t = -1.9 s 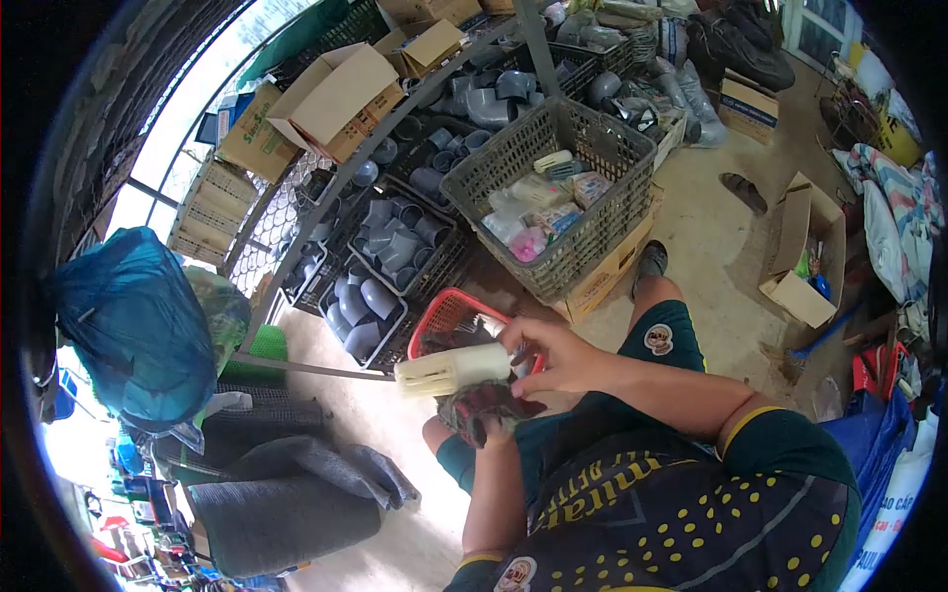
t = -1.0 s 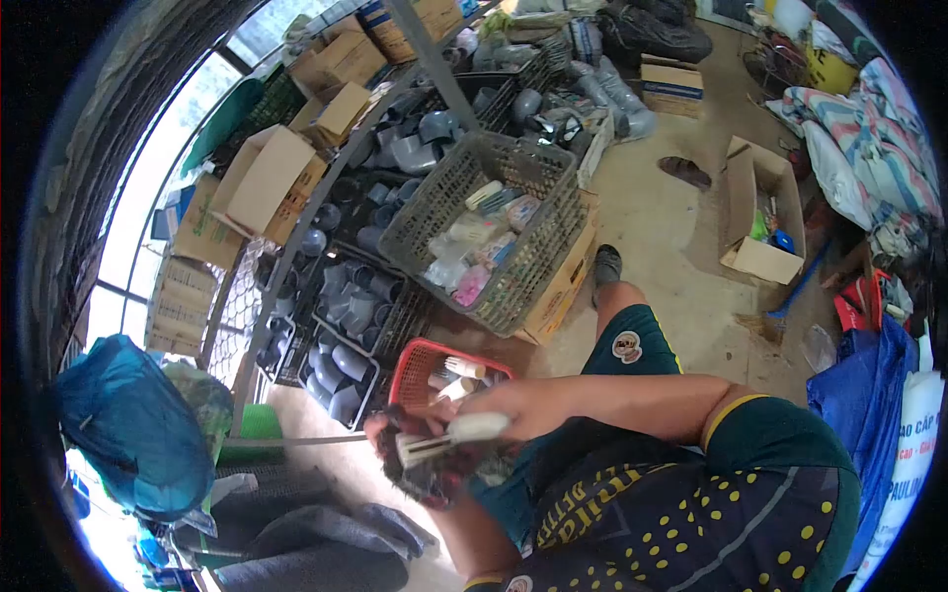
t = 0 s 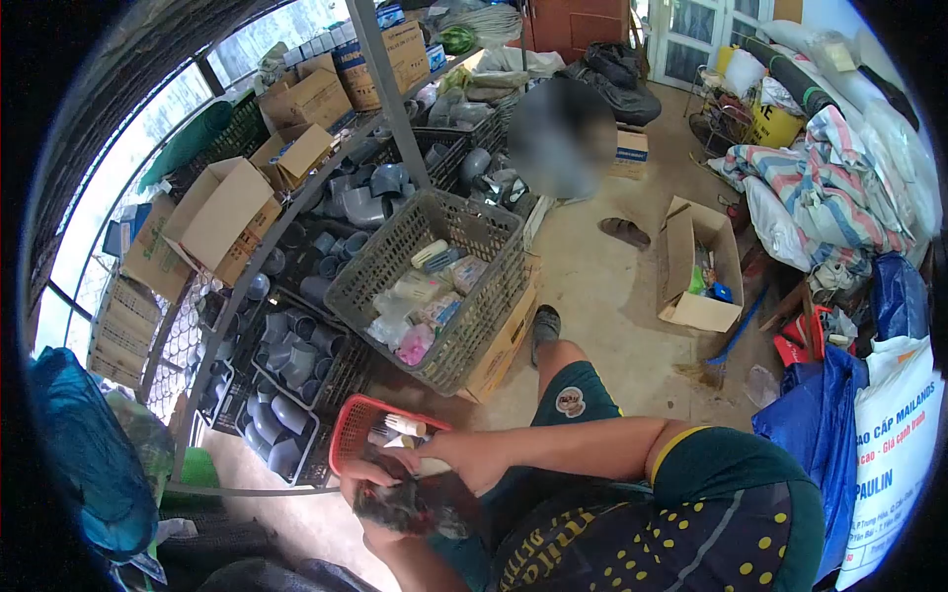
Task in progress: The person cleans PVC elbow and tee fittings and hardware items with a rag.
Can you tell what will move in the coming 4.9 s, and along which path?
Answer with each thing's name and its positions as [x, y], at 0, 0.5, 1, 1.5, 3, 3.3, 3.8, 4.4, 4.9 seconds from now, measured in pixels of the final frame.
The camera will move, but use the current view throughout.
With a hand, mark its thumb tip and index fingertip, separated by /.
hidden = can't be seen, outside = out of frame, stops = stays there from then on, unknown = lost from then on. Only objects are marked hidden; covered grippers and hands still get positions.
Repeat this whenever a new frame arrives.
dark patterned rag: [415, 506] [381, 489] [353, 495] [338, 478] [355, 450] [378, 447] [435, 463] [416, 450] [453, 463]
cream plastic foot valve: [425, 468] [438, 484] [428, 456] [423, 476] stops
gray plastic foot valve: hidden hidden hidden hidden [406, 312] [373, 414] [397, 425] [391, 413] [423, 429]
left hand: [404, 496]/[383, 471] [375, 476]/[400, 472] [332, 503]/[335, 486] [331, 486]/[331, 469] [355, 465]/[357, 468] [363, 441]/[344, 404] [430, 456]/[447, 420] [453, 453]/[390, 410] [475, 490]/[457, 429]
right hand: [450, 504]/[413, 482] [474, 496]/[448, 502] [431, 472]/[440, 456] [437, 471]/[434, 469] [397, 282]/[391, 266] [365, 411]/[347, 379] [382, 434]/[351, 426] [376, 442]/[368, 419] [412, 458]/[385, 440]

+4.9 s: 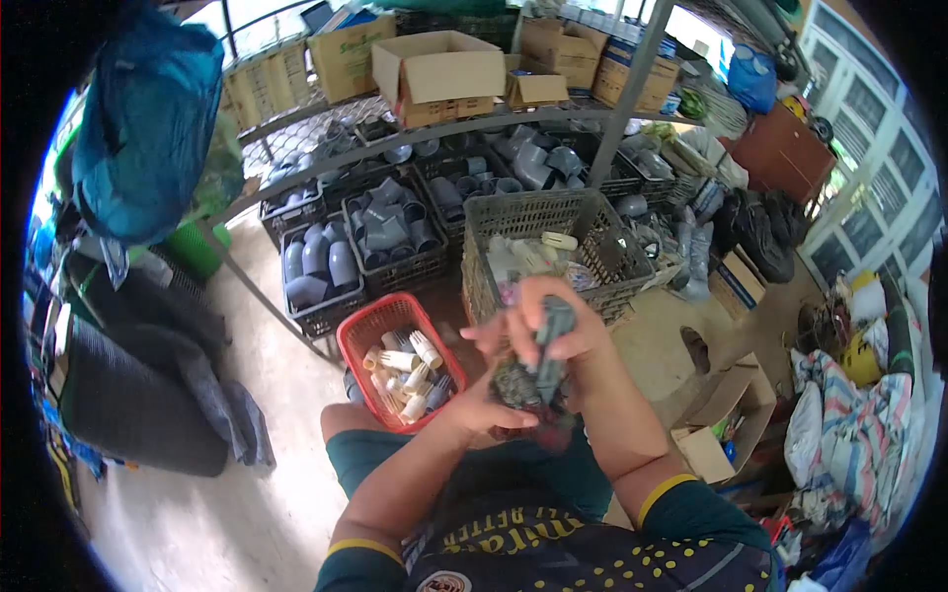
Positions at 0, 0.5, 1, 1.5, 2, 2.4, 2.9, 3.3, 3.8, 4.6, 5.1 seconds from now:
dark patterned rag: [526, 392] [477, 391] [423, 336] [409, 342] [438, 315] [448, 361] [435, 343] [466, 330] [459, 418] [407, 359] [355, 325]
gray plastic foot valve: [551, 343] [470, 353] [428, 364] [433, 364] [449, 369] [501, 352] [478, 363] [467, 354] [495, 429] [461, 381] [438, 390]
left hand: [531, 424]/[546, 370] [498, 399]/[478, 345] [426, 334]/[450, 314] [413, 349]/[434, 322] [391, 317]/[424, 294] [408, 361]/[436, 317] [415, 363]/[429, 299] [476, 384]/[441, 319] [459, 460]/[482, 414] [356, 321]/[393, 327] [329, 327]/[341, 314]
right hand: [555, 352]/[540, 324] [475, 369]/[477, 356] [486, 349]/[489, 308] [472, 399]/[464, 344] [463, 405]/[460, 374] [473, 390]/[482, 358] [485, 393]/[485, 355] [467, 403]/[473, 379] [498, 431]/[463, 418] [461, 391]/[462, 390] [430, 383]/[437, 391]

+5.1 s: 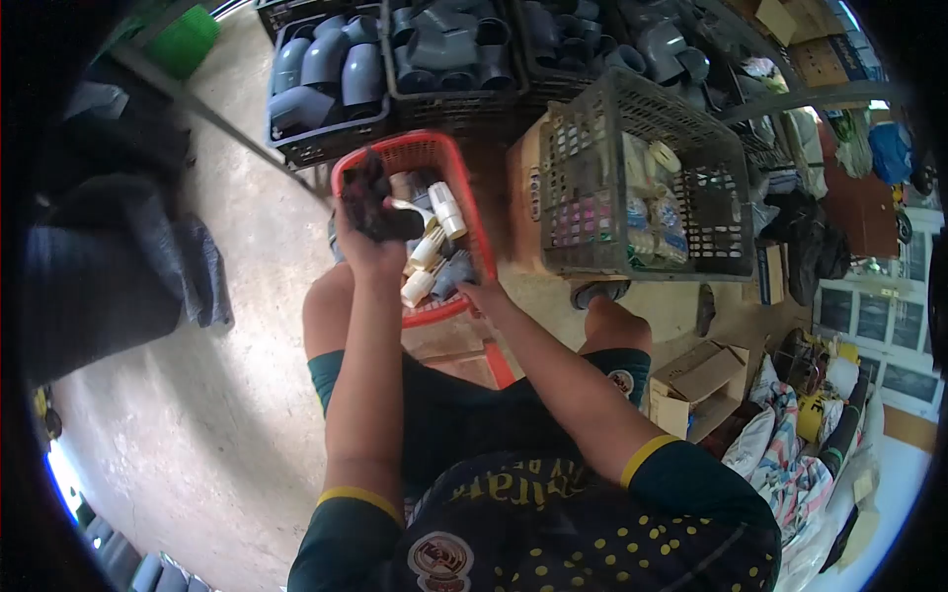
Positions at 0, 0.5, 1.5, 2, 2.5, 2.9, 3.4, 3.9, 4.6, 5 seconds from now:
dark patterned rag: [375, 200] [423, 207] [565, 243] [642, 451] [594, 507] [308, 479] [289, 489] [562, 496] [619, 477] [542, 432]
cream plastic foot valve: [665, 155] [676, 174] [713, 252] [696, 425] [647, 475] [152, 502] [171, 485] [612, 472] [568, 440] [541, 420]
left hand: [330, 201]/[353, 178] [374, 181]/[428, 161] [506, 279]/[550, 218] [633, 506]/[653, 397] [611, 513]/[618, 443] [245, 546]/[220, 418] [265, 529]/[200, 433] [565, 507]/[581, 430] [639, 476]/[667, 399] [536, 482]/[562, 329]
right hand: [456, 281]/[461, 292] [693, 157]/[663, 148] [746, 248]/[739, 238] [734, 461]/[754, 422] [675, 533]/[714, 493] [385, 321]/[381, 310] [364, 353]/[383, 359] [678, 557]/[705, 513] [642, 488]/[665, 436] [571, 511]/[619, 429]

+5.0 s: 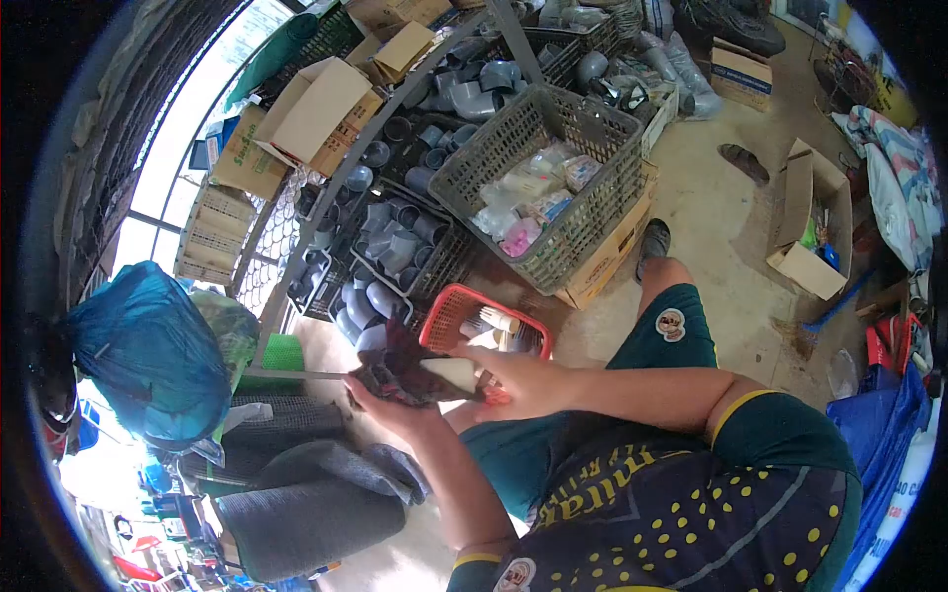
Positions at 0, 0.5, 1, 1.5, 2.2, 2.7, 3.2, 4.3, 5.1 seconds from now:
dark patterned rag: [400, 373] [410, 418] [474, 485] [494, 509] [501, 516] [505, 516] [505, 516] [483, 506] [398, 481]
cream plastic foot valve: [449, 376] [521, 400] [538, 354] [492, 338] stops
left hand: [351, 375]/[366, 339] [359, 413]/[374, 407] [470, 476]/[447, 447] [491, 509]/[486, 492] [498, 506]/[487, 482] [502, 507]/[490, 479] [500, 506]/[492, 481] [471, 493]/[476, 490] [361, 480]/[365, 459]
right hand: [477, 412]/[459, 350] [530, 392]/[528, 397] [523, 363]/[532, 368] [512, 366]/[513, 360] [497, 430]/[478, 420] [502, 430]/[481, 421] [505, 426]/[485, 418] [513, 430]/[497, 417] [447, 394]/[436, 384]

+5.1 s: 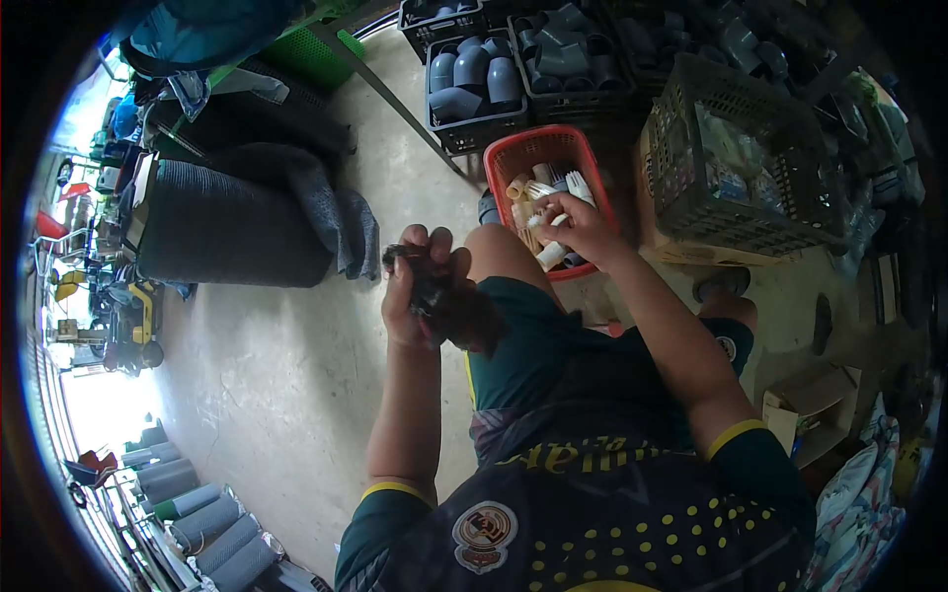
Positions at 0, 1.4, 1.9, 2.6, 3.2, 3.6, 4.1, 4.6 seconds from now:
dark patterned rag: [444, 300] [674, 402] [677, 398] [592, 249] [592, 240] [600, 238] [746, 288] [694, 295]
clear plastic bag of valves: [733, 148] [733, 148] [733, 148] [733, 148] [728, 134] [825, 104] [836, 160] [780, 230]
left hand: [390, 260]/[420, 235] [670, 387]/[739, 356] [663, 392]/[738, 315] [597, 229]/[594, 213] [604, 226]/[601, 219] [611, 226]/[607, 216] [758, 258]/[752, 198] [722, 269]/[714, 213]
right hand: [541, 231]/[536, 209] [698, 402]/[704, 384] [692, 381]/[689, 370] [747, 209]/[749, 210] [740, 149]/[744, 146] [859, 88]/[852, 81] unknown

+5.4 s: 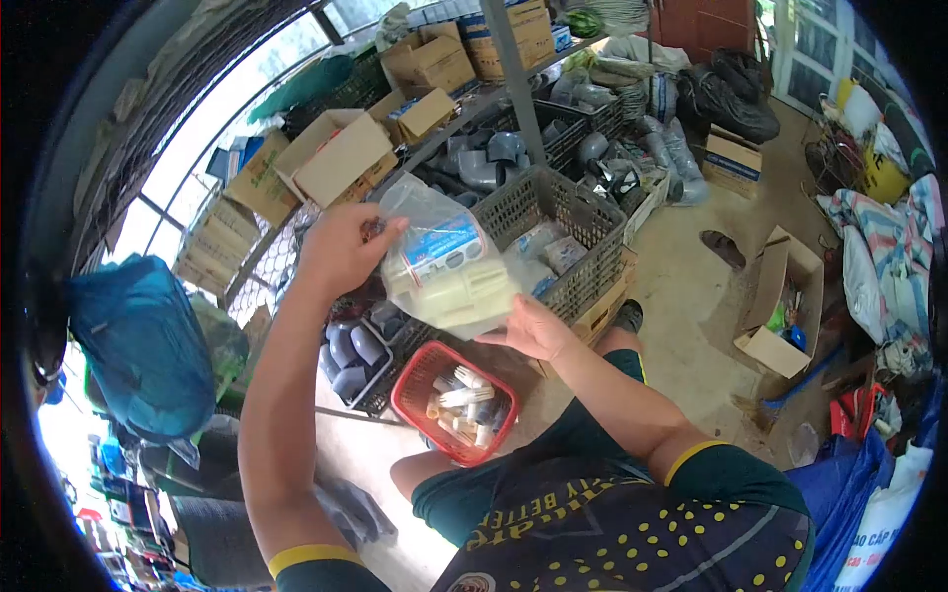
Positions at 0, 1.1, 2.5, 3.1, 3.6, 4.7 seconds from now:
dark patterned rag: [370, 231] [353, 209] [394, 267] [458, 282] [507, 293] [507, 287]
clear plastic bag of valves: [447, 263] [437, 189] [468, 269] [512, 255] [517, 276] [514, 273]
left hand: [406, 226]/[381, 231] [388, 147]/[367, 156] [407, 249]/[404, 256] [515, 305]/[529, 273] [507, 293]/[503, 273] [511, 287]/[503, 274]
right hand: [515, 293]/[488, 282] [498, 243]/[503, 226] [531, 287]/[511, 271] [537, 284]/[523, 250] [526, 267]/[520, 259] [515, 251]/[520, 255]

